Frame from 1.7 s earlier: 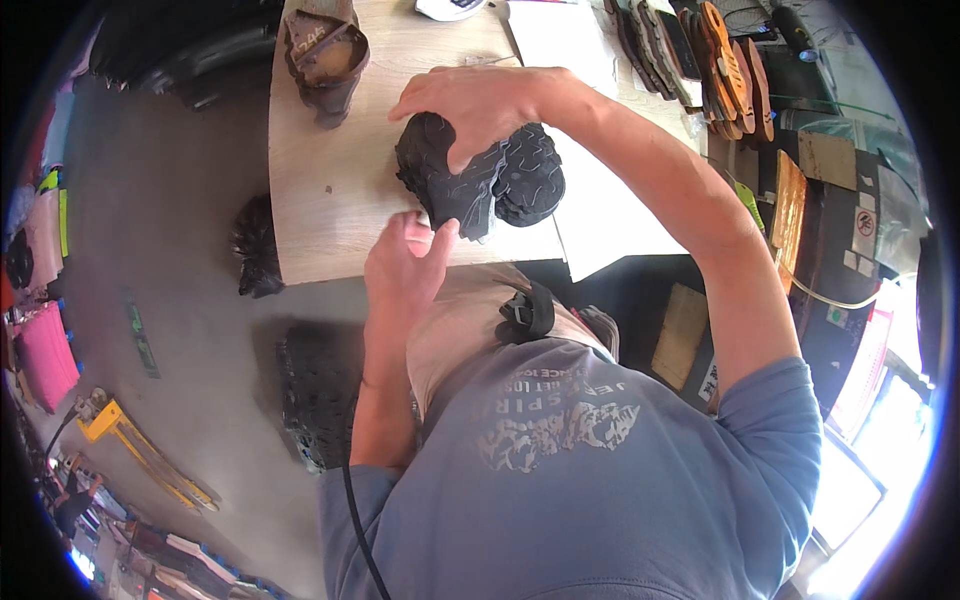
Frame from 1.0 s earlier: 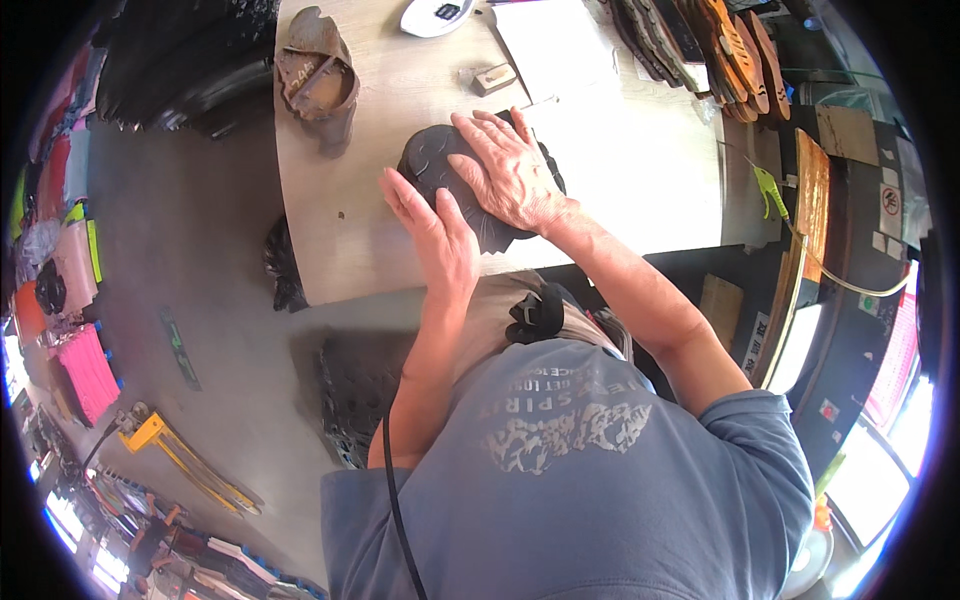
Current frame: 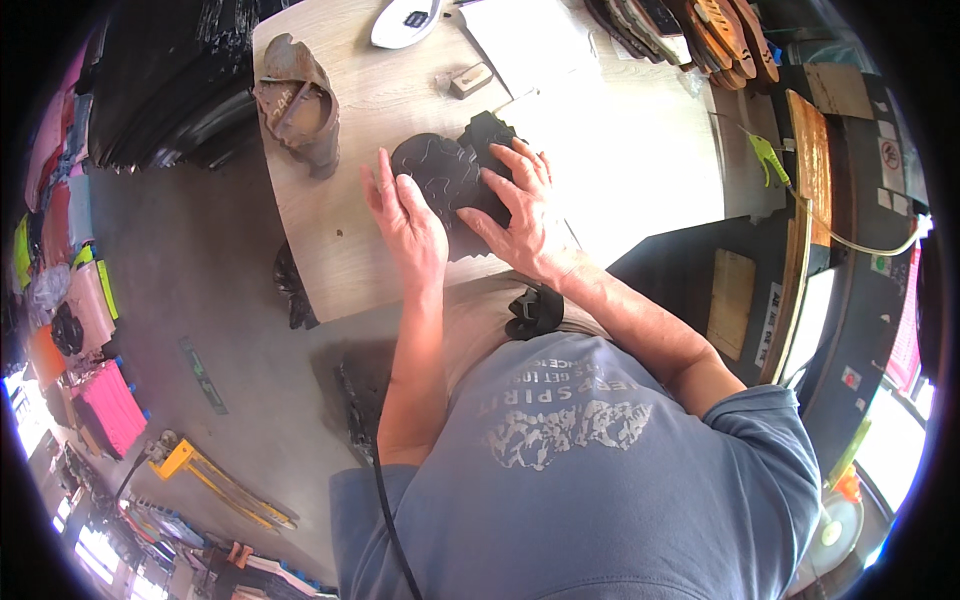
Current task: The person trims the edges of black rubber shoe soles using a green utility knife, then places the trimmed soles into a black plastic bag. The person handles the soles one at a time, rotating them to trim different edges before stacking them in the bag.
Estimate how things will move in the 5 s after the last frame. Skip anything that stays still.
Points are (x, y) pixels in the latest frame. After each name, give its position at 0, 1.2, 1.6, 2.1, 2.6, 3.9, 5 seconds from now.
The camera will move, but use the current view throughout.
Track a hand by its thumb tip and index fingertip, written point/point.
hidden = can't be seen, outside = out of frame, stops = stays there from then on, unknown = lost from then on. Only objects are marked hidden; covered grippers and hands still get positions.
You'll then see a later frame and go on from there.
stack of black rubber soles: (442, 192) (428, 187) (428, 187) (444, 199) (447, 199) (424, 209) (424, 209)
black rubber sole piece: (446, 183) (506, 261) (514, 213) (500, 171) (499, 174) (499, 161) (499, 161)
left hand: (405, 178)/(381, 150) (476, 237)/(476, 209) (475, 218)/(472, 199) (426, 186)/(380, 165) (428, 178)/(383, 156) (414, 178)/(386, 158) (373, 186)/(354, 169)
right hand: (471, 215)/(486, 172) (539, 245)/(506, 204) (548, 190)/(533, 169) (505, 152)/(501, 110) (503, 173)/(506, 123) (476, 255)/(476, 209) (464, 233)/(467, 173)

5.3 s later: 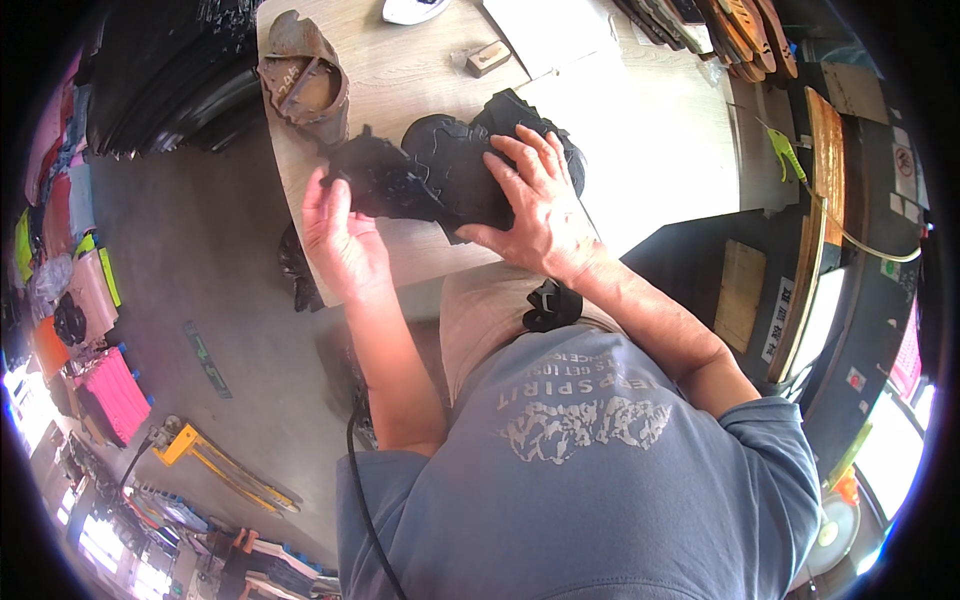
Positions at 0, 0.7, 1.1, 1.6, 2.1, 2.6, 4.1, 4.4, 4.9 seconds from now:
stack of black rubber soles: (458, 177) (458, 177) (458, 177) (458, 177) (467, 177) (468, 177) (424, 162) stops
ragged black rubber sole piece: (386, 177) (387, 204) (453, 180) hidden hidden hidden hidden hidden hidden
black rubber sole piece: (454, 162) (459, 150) (475, 143) (451, 149) (462, 168) (457, 171) hidden hidden hidden
left hand: (338, 183)/(320, 167) (349, 200)/(330, 187) (420, 154)/(404, 140) (406, 149)/(403, 135) (433, 145)/(398, 116) (427, 149)/(395, 120) (488, 390)/(476, 368) (516, 327)/(501, 294) (577, 272)/(562, 244)
right hand: (477, 227)/(492, 156) (502, 200)/(500, 172) (521, 179)/(520, 154) (470, 215)/(469, 184) (511, 142)/(537, 96) (503, 145)/(532, 99) (729, 287)/(718, 270) (705, 273)/(694, 249) (774, 249)/(764, 225)

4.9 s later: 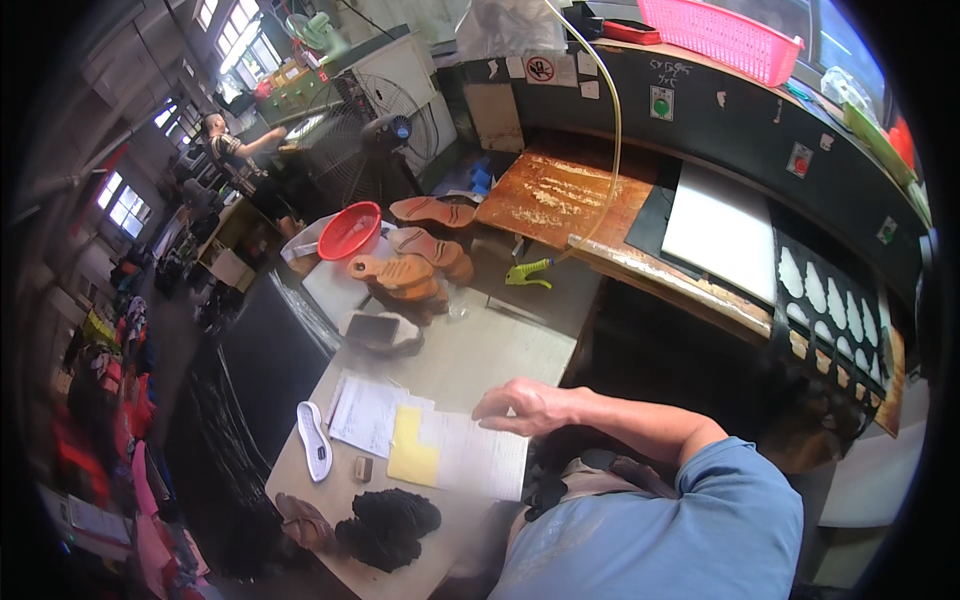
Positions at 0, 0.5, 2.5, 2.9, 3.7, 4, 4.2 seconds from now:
black plastic bag: (579, 21) (579, 21) (592, 18) (623, 24) (488, 314) (497, 344) (484, 390)
left hand: (484, 532)/(472, 523) (515, 440)/(503, 439) (524, 489)/(524, 498) (540, 451)/(536, 461) (511, 325)/(512, 323) (523, 376)/(516, 365) (502, 413)/(499, 404)
right hand: (487, 423)/(475, 417) (548, 115)/(543, 110) outside (670, 45)/(664, 36) (571, 345)/(566, 339) (503, 326)/(492, 318) (504, 360)/(493, 347)

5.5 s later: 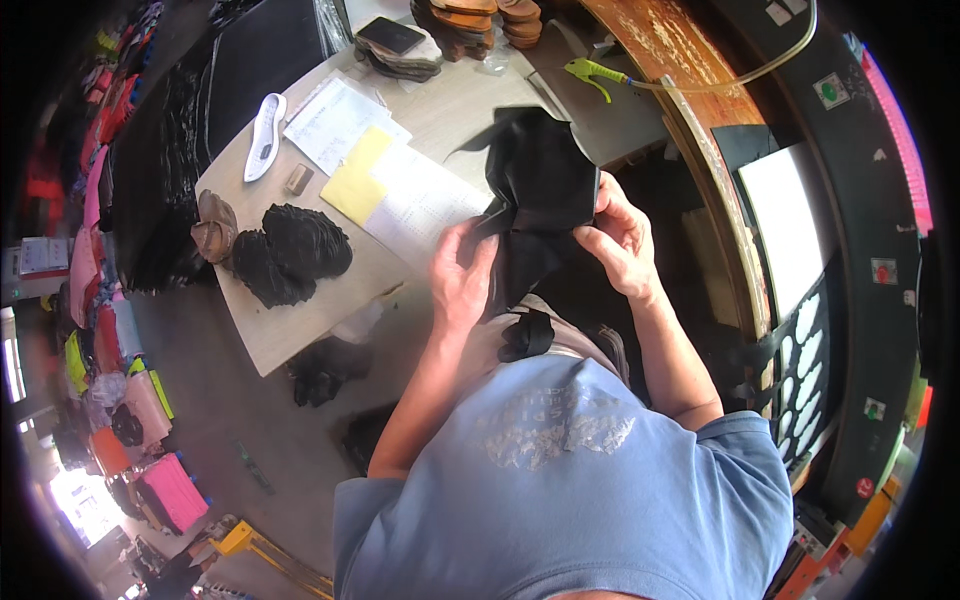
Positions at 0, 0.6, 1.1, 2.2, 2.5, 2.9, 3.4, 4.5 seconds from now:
black plastic bag: (537, 187) (545, 225) (526, 249) (532, 245) (537, 251) (566, 271) (561, 262) (525, 231)
left hand: (493, 237)/(483, 220) (497, 272)/(486, 257) (482, 279)/(476, 267) (485, 279)/(473, 268) (529, 276)/(514, 260) (549, 278)/(558, 280) (550, 272)/(545, 267) (472, 261)/(482, 247)
right hand: (578, 230)/(586, 221) (588, 257)/(605, 248) (578, 281)/(586, 275) (589, 286)/(590, 273) (566, 272)/(566, 271) (563, 272)/(562, 267) (573, 301)/(573, 278) (577, 232)/(584, 236)

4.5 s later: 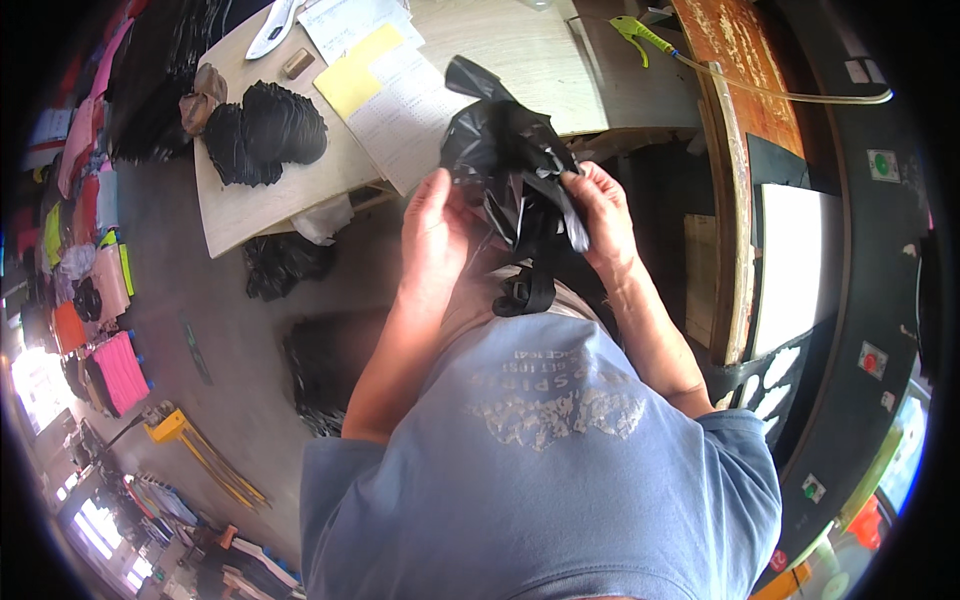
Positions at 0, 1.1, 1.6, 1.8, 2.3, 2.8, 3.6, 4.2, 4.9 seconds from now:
black plastic bag: (507, 157) (471, 233) (493, 195) (488, 188) (445, 177) (442, 206) (382, 231) (292, 161) (264, 126)
left hand: (439, 173)/(455, 162) (363, 209)/(384, 187) (459, 244)/(441, 169) (411, 188)/(425, 166) (427, 280)/(426, 230) (362, 250)/(367, 229) (306, 266)/(318, 249) (287, 292)/(312, 263) (265, 188)/(281, 176)
right hand: (565, 176)/(571, 182) (569, 195)/(566, 158) (546, 191)/(542, 146) (518, 229)/(502, 187) (565, 223)/(542, 183) (523, 195)/(516, 161) (439, 147)/(424, 120) (280, 66)/(285, 65) (252, 113)/(265, 63)

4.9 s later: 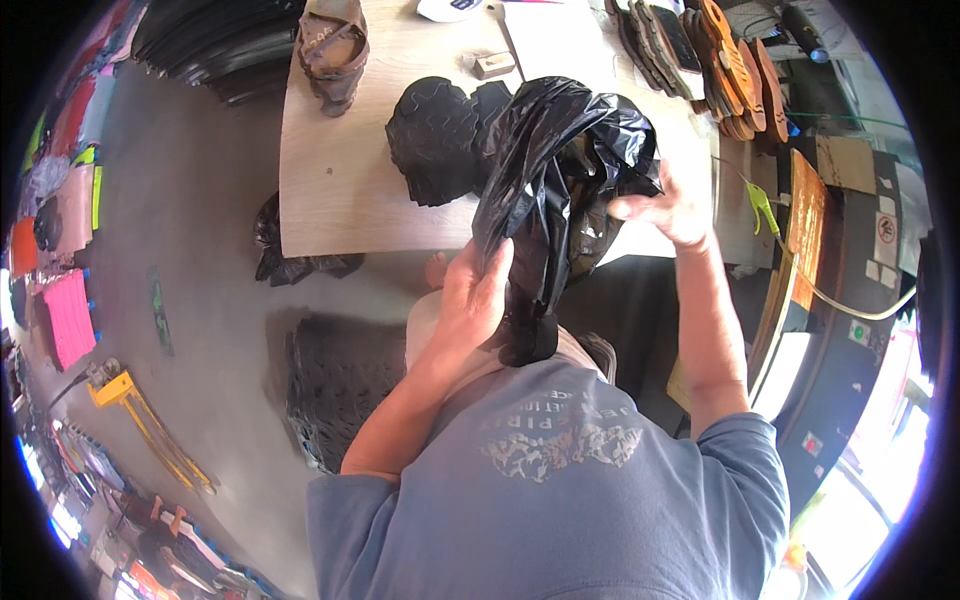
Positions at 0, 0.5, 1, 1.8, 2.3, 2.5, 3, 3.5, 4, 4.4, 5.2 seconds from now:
black plastic bag: (558, 187) (501, 147) (470, 137) (475, 154) (465, 165) (465, 163) (467, 170) (473, 144) (472, 159) (472, 160) (466, 153)
left hand: (507, 249)/(515, 236) (443, 175)/(435, 160) (381, 113)/(389, 126) (409, 225)/(414, 206) (400, 210)/(389, 205) (367, 180)/(371, 177) (365, 161)/(363, 167) (379, 188)/(372, 184) (421, 230)/(414, 232) (401, 225)/(397, 222) (372, 190)/(367, 207)
right hand: (603, 195)/(608, 121) (550, 101)/(544, 88) (513, 83)/(521, 74) (565, 162)/(560, 149) (529, 166)/(534, 152) (539, 142)/(533, 139) (520, 134)/(517, 128) (515, 249)/(540, 230) (492, 246)/(499, 241) (514, 249)/(507, 243) (561, 157)/(551, 173)

